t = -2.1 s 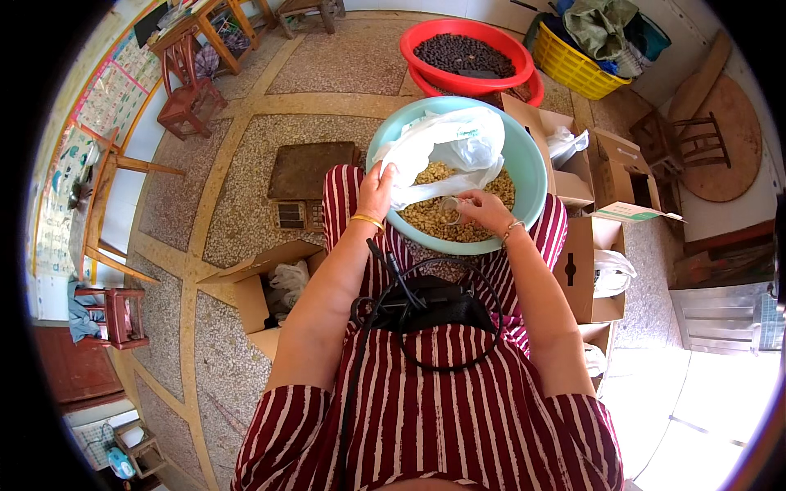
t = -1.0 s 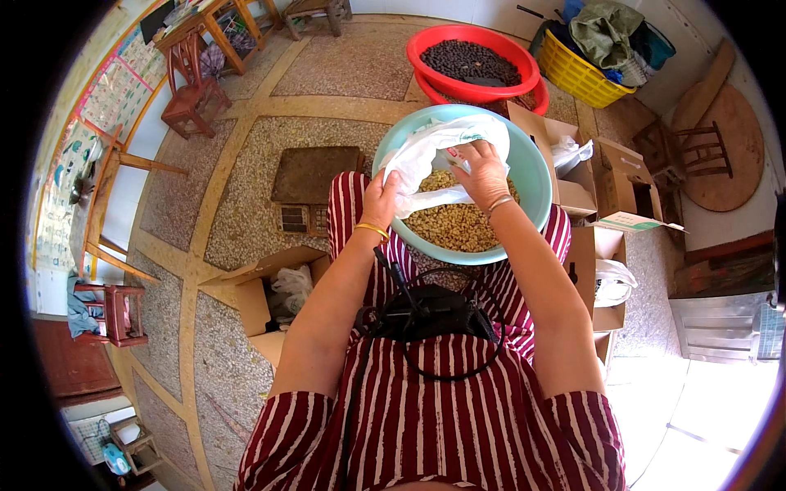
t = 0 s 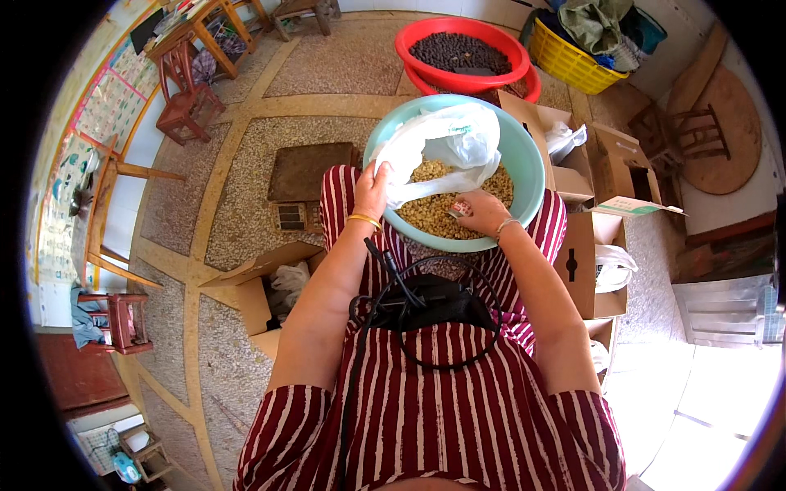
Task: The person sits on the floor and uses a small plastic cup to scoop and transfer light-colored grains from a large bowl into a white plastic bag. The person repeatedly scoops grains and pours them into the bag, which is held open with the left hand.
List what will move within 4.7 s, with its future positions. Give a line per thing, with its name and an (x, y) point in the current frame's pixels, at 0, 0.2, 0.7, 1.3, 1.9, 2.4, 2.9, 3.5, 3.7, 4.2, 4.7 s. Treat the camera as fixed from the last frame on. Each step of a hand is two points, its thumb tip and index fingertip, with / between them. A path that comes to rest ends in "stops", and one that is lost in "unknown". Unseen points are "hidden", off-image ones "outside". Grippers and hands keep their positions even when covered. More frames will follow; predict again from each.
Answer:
small clear plastic cup: (458, 210) (455, 209) (459, 195) (459, 156) (462, 152) (456, 201) (456, 212) (459, 200) (458, 179) (443, 151) (461, 183)
right hand: (457, 214)/(461, 203) (459, 214)/(461, 200) (473, 192)/(470, 185) (450, 165)/(464, 144) (461, 169)/(471, 143) (459, 210)/(461, 192) (457, 216)/(459, 208) (471, 194)/(466, 191) (473, 177)/(469, 172) (451, 159)/(447, 140) (459, 190)/(466, 173)

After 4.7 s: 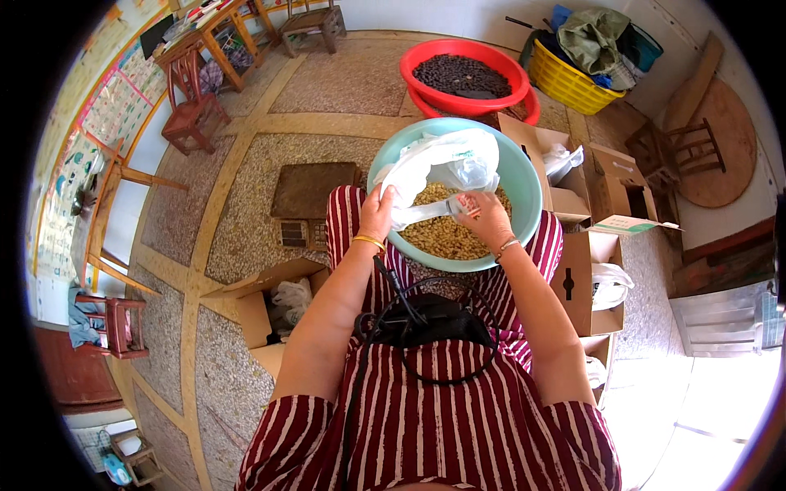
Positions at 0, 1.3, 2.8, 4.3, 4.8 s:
small clear plastic cup: (462, 205) (463, 182) (451, 230) (447, 176) (453, 198)
left hand: (392, 187)/(395, 185) (392, 188)/(395, 187) (383, 194)/(388, 193) (379, 194)/(381, 194) (401, 212)/(383, 191)
right hand: (460, 212)/(467, 196) (463, 190)/(468, 172) (457, 238)/(458, 225) (443, 190)/(446, 170) (449, 209)/(461, 188)

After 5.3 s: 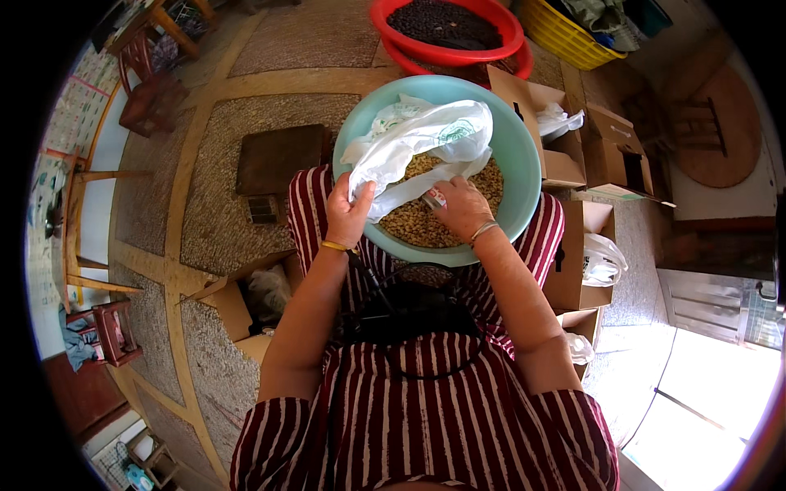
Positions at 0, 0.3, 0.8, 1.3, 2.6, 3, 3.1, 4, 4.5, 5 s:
small clear plastic cup: (435, 199) (431, 210) (437, 179) (436, 157) (430, 209) (441, 166) (437, 153) (438, 197) (431, 210) (439, 178)
left hand: (371, 184)/(366, 175) (364, 181)/(364, 175) (360, 179)/(366, 176) (359, 180)/(363, 173) (356, 175)/(363, 171) stops
right hand: (437, 214)/(434, 190) (430, 219)/(426, 199) (445, 191)/(449, 164) (433, 166)/(435, 146) (434, 215)/(436, 195) (441, 175)/(448, 153) (436, 169)/(442, 145) (436, 202)/(443, 187) (428, 217)/(429, 202) (451, 178)/(452, 163)

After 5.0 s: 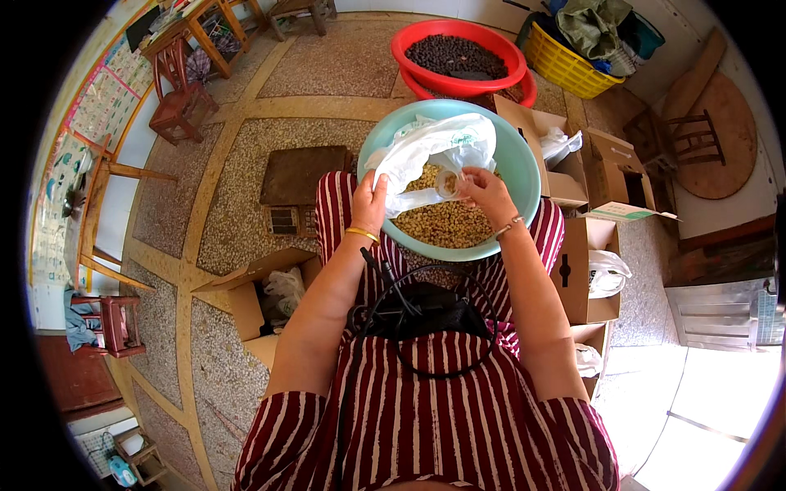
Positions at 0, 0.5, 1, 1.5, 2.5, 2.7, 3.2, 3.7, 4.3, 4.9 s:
small clear plastic cup: (451, 185) (449, 159) (448, 204) (439, 218) (453, 167) (443, 163) (458, 176) (439, 216) (440, 208) (455, 162)
right hand: (461, 184)/(462, 173) (450, 167)/(452, 146) (447, 207)/(452, 199) (440, 224)/(444, 210) (449, 180)/(463, 159) (447, 174)/(451, 151) (450, 187)/(463, 167) (442, 222)/(446, 207) (452, 203)/(451, 201) (452, 171)/(462, 152)

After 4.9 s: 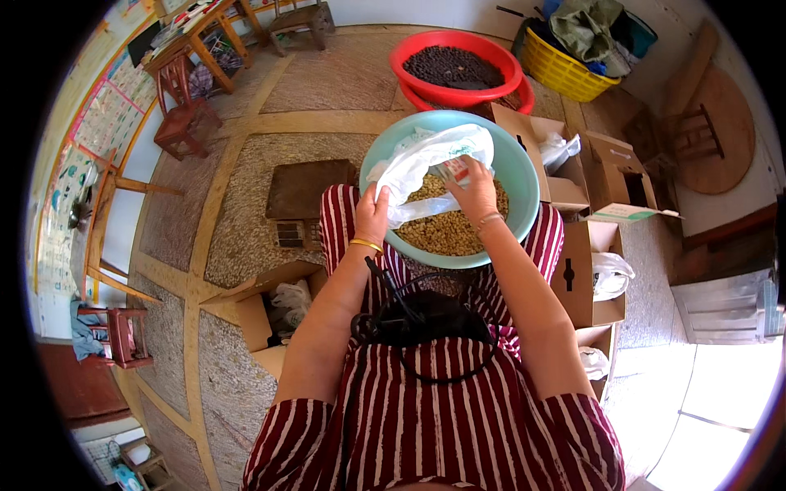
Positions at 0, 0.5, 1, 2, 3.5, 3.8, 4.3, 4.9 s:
small clear plastic cup: (453, 172) (447, 165) (448, 210) (442, 217) (443, 223) (444, 225) (449, 210) (445, 172)
left hand: (385, 188)/(386, 186) (377, 187)/(379, 184) (370, 184)/(369, 181) (380, 186)/(382, 183) (391, 188)/(392, 182) stops
right hand: (451, 180)/(460, 162) (446, 180)/(454, 162) (444, 227)/(448, 216) (454, 210)/(457, 206) (443, 225)/(448, 211) (439, 228)/(444, 218) (460, 204)/(460, 201) (443, 180)/(447, 163)

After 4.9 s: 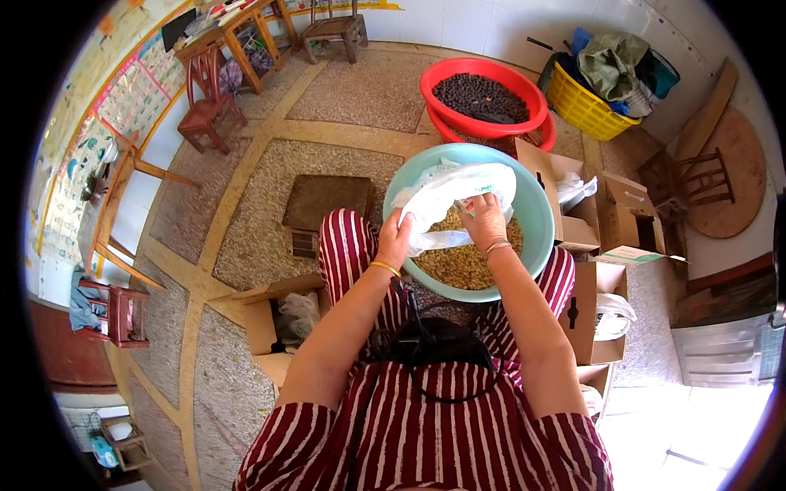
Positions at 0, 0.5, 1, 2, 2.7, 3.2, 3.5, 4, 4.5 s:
small clear plastic cup: (467, 206) (475, 216) (460, 248) (457, 262) (470, 220) (467, 223) (474, 208) (463, 236) (449, 250)
left hand: (410, 215)/(412, 212) (411, 214)/(412, 209) (412, 194)/(417, 191) (421, 199)/(423, 197) (444, 216)/(432, 197) (437, 203)/(439, 197) (428, 199)/(430, 193) (414, 193)/(415, 189) (414, 195)/(417, 192)
right hand: (464, 214)/(470, 197) (477, 227)/(485, 210) (460, 259)/(465, 239) (464, 259)/(465, 248) (474, 205)/(474, 202) (462, 223)/(467, 199) (467, 213)/(478, 193) (470, 238)/(471, 222) (452, 257)/(455, 238)

